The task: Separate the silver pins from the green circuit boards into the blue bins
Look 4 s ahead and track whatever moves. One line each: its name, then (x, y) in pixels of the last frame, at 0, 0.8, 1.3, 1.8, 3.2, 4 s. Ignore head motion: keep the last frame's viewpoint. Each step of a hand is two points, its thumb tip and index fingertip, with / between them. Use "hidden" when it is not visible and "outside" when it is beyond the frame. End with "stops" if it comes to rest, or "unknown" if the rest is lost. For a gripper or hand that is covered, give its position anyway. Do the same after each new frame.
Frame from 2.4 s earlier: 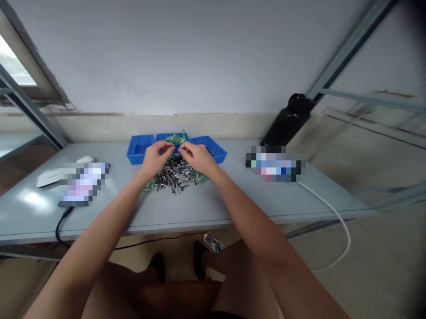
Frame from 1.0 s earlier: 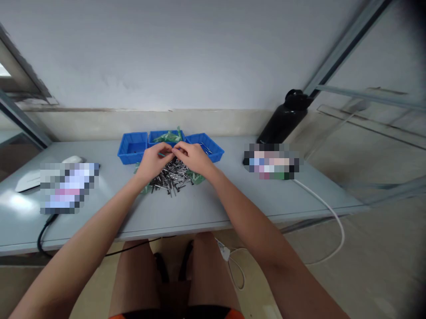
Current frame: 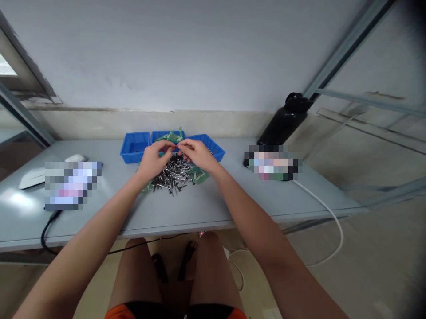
small dark metal pin: (176, 146) (175, 147) (153, 139) (135, 141) hidden hidden
left hand: (172, 149)/(176, 148) (172, 150)/(175, 148) (151, 140)/(154, 138) (131, 143)/(135, 139) (170, 159)/(174, 159) (171, 156)/(173, 159)
right hand: (178, 146)/(178, 151) (179, 147)/(178, 150) (180, 151)/(177, 150) (180, 154)/(176, 155) (179, 165)/(177, 168) (177, 158)/(175, 158)

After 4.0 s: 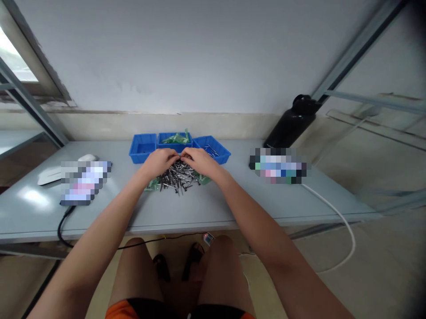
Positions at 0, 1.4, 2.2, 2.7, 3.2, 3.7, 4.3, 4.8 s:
long silver pin: (180, 157) (182, 151) (182, 150) (182, 146) (182, 148) (180, 148) (181, 152) (184, 147)
left hand: (177, 157)/(179, 160) (180, 151)/(182, 151) (180, 153)/(181, 152) (177, 148)/(179, 148) (179, 148)/(180, 148) (176, 146)/(177, 145) (181, 153)/(181, 147) (178, 152)/(179, 152)
right hand: (183, 158)/(180, 159) (182, 153)/(178, 154) (184, 150)/(182, 153) (187, 146)/(185, 149) (185, 149)/(183, 153) (182, 151)/(180, 152) (183, 151)/(183, 157) (187, 146)/(187, 150)

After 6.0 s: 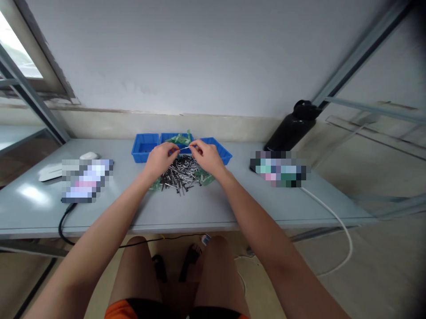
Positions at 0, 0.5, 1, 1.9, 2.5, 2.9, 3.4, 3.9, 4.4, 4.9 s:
long silver pin: (184, 148) (183, 145) (184, 148) (186, 146) (186, 147) (185, 147) (184, 145) (184, 147) (184, 148) (208, 145)
right hand: (190, 147)/(188, 148) (190, 149)/(188, 149) (187, 152)/(185, 153) (192, 145)/(189, 145) (189, 146)/(187, 147) (189, 147)/(187, 147) (191, 145)/(189, 145) (187, 151)/(185, 152) (185, 152)/(187, 153) (208, 146)/(207, 146)

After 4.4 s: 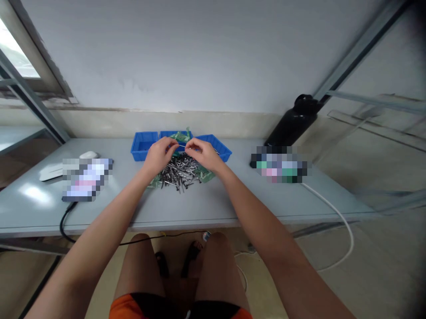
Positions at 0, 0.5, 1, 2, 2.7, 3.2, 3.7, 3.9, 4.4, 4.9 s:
long silver pin: (182, 146) (206, 143) hidden hidden hidden hidden hidden hidden hidden hidden
short dark metal pin: hidden hidden hidden hidden hidden (179, 165) (183, 153) (184, 151) (184, 150) (182, 146)
left hand: (177, 145)/(177, 147) (180, 156)/(183, 156) (179, 166)/(179, 167) (176, 158)/(177, 160) (177, 159)/(178, 161) (177, 159)/(177, 162) (180, 158)/(181, 162) (182, 160)/(182, 162) (183, 156)/(181, 160) (179, 148)/(179, 150)
right hand: (184, 150)/(186, 151) (207, 144)/(206, 144) (187, 166)/(183, 166) (179, 174)/(180, 173) (179, 178)/(177, 178) (186, 170)/(179, 171) (188, 154)/(183, 152) (187, 152)/(182, 150) (186, 147)/(182, 146) (185, 148)/(183, 147)

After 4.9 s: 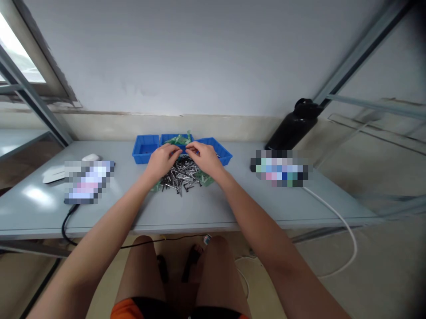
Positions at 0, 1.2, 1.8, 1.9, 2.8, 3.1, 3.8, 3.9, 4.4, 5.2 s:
short dark metal pin: (184, 150) (184, 153) (183, 153) (183, 152) (184, 151) (184, 152) (184, 152) (184, 152) (185, 153) (161, 144)
left hand: (180, 151)/(180, 153) (179, 152)/(181, 154) (181, 155)/(181, 156) (182, 155)/(181, 157) (180, 154)/(182, 153) (180, 152)/(182, 151) (179, 154)/(182, 152) (179, 153)/(182, 152) (181, 155)/(183, 153) (161, 145)/(163, 145)

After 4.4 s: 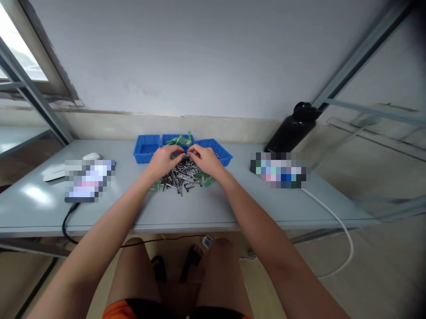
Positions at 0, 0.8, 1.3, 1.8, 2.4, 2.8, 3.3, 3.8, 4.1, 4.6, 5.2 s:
short dark metal pin: (186, 152) (162, 143) hidden hidden hidden hidden hidden hidden hidden hidden hidden
small silver pin: hidden hidden hidden hidden hidden hidden hidden (190, 174) (186, 156) (185, 153) (184, 153)
left hand: (182, 155)/(184, 153) (162, 145)/(164, 144) (161, 149)/(164, 148) (181, 176)/(179, 178) (187, 192)/(188, 193) (183, 184)/(183, 188) (181, 184)/(181, 188) (186, 178)/(186, 183) (184, 161)/(185, 164) (183, 155)/(182, 154) (181, 154)/(182, 155)
right hand: (188, 153)/(187, 154) (188, 154)/(185, 150) (187, 159)/(185, 159) (188, 165)/(184, 164) (184, 163)/(182, 162) (185, 162)/(182, 162) (185, 162)/(182, 162) (186, 162)/(182, 162) (188, 156)/(181, 158) (188, 154)/(183, 156) (188, 154)/(183, 155)

